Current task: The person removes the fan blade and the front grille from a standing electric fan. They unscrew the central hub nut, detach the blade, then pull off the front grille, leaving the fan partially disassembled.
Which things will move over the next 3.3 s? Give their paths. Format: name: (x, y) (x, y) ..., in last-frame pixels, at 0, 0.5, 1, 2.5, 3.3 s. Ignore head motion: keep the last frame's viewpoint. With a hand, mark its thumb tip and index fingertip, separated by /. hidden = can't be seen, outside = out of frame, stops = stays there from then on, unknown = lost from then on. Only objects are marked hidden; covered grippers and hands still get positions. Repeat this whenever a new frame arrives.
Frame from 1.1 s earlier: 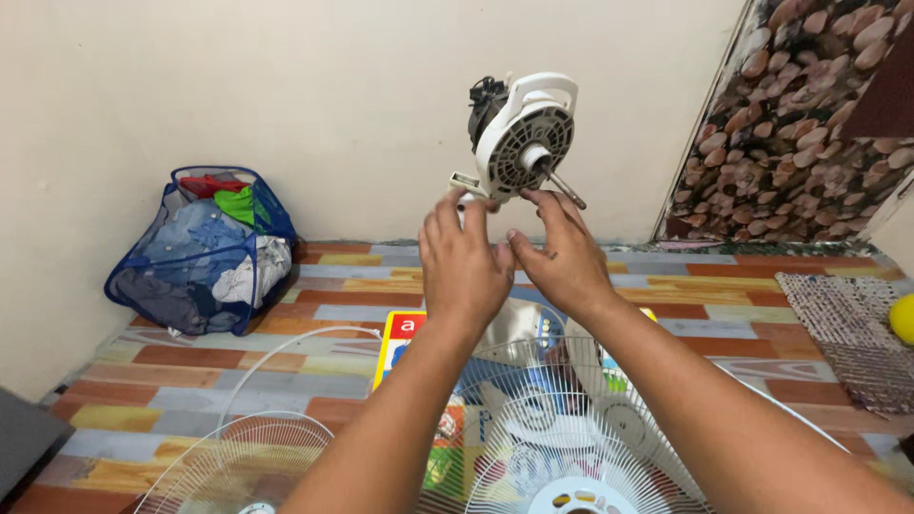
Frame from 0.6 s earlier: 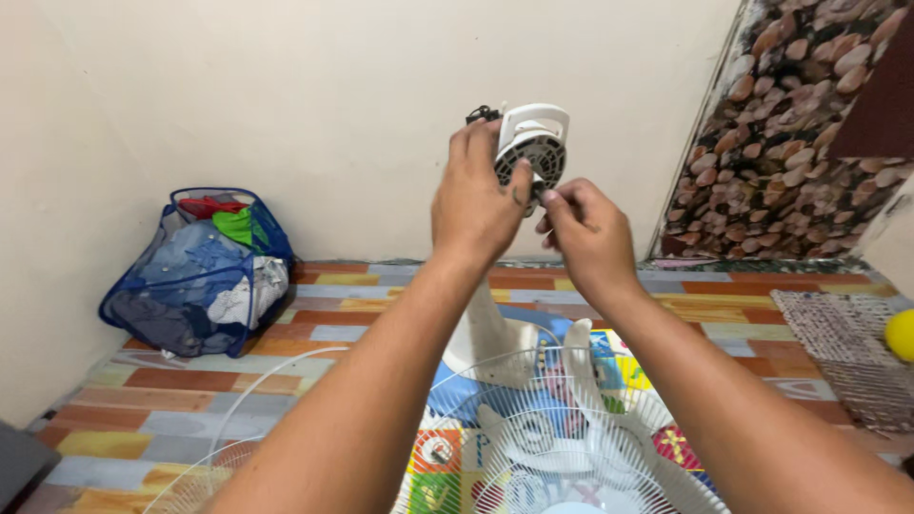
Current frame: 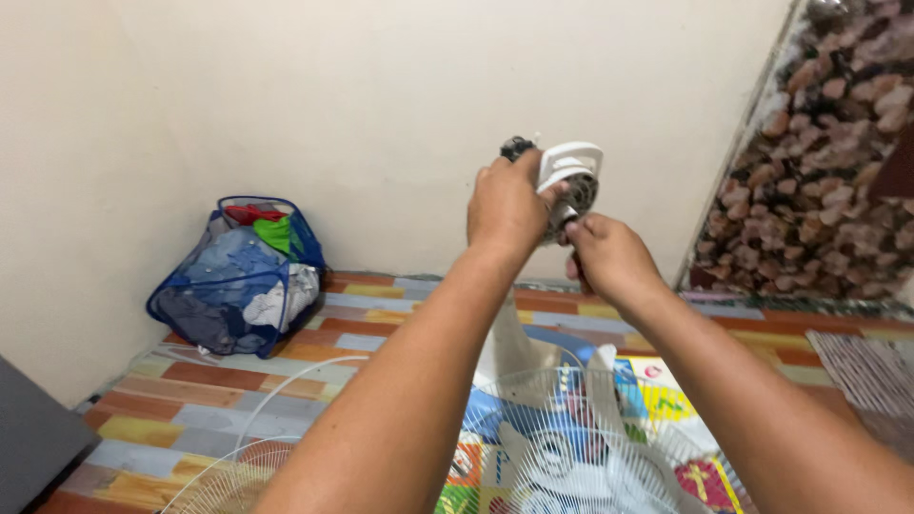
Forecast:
white standing fan motor head: (557, 188) (554, 201) (556, 194) (540, 199) (545, 198)
left hand: (562, 191)/(540, 165) (550, 197)/(533, 165) (551, 198)/(534, 170) (557, 201)/(552, 156) (555, 235)/(555, 160)
right hand: (570, 226)/(565, 247) (562, 236)/(564, 253) (566, 233)/(551, 261) (556, 252)/(539, 268) (557, 237)/(549, 271)

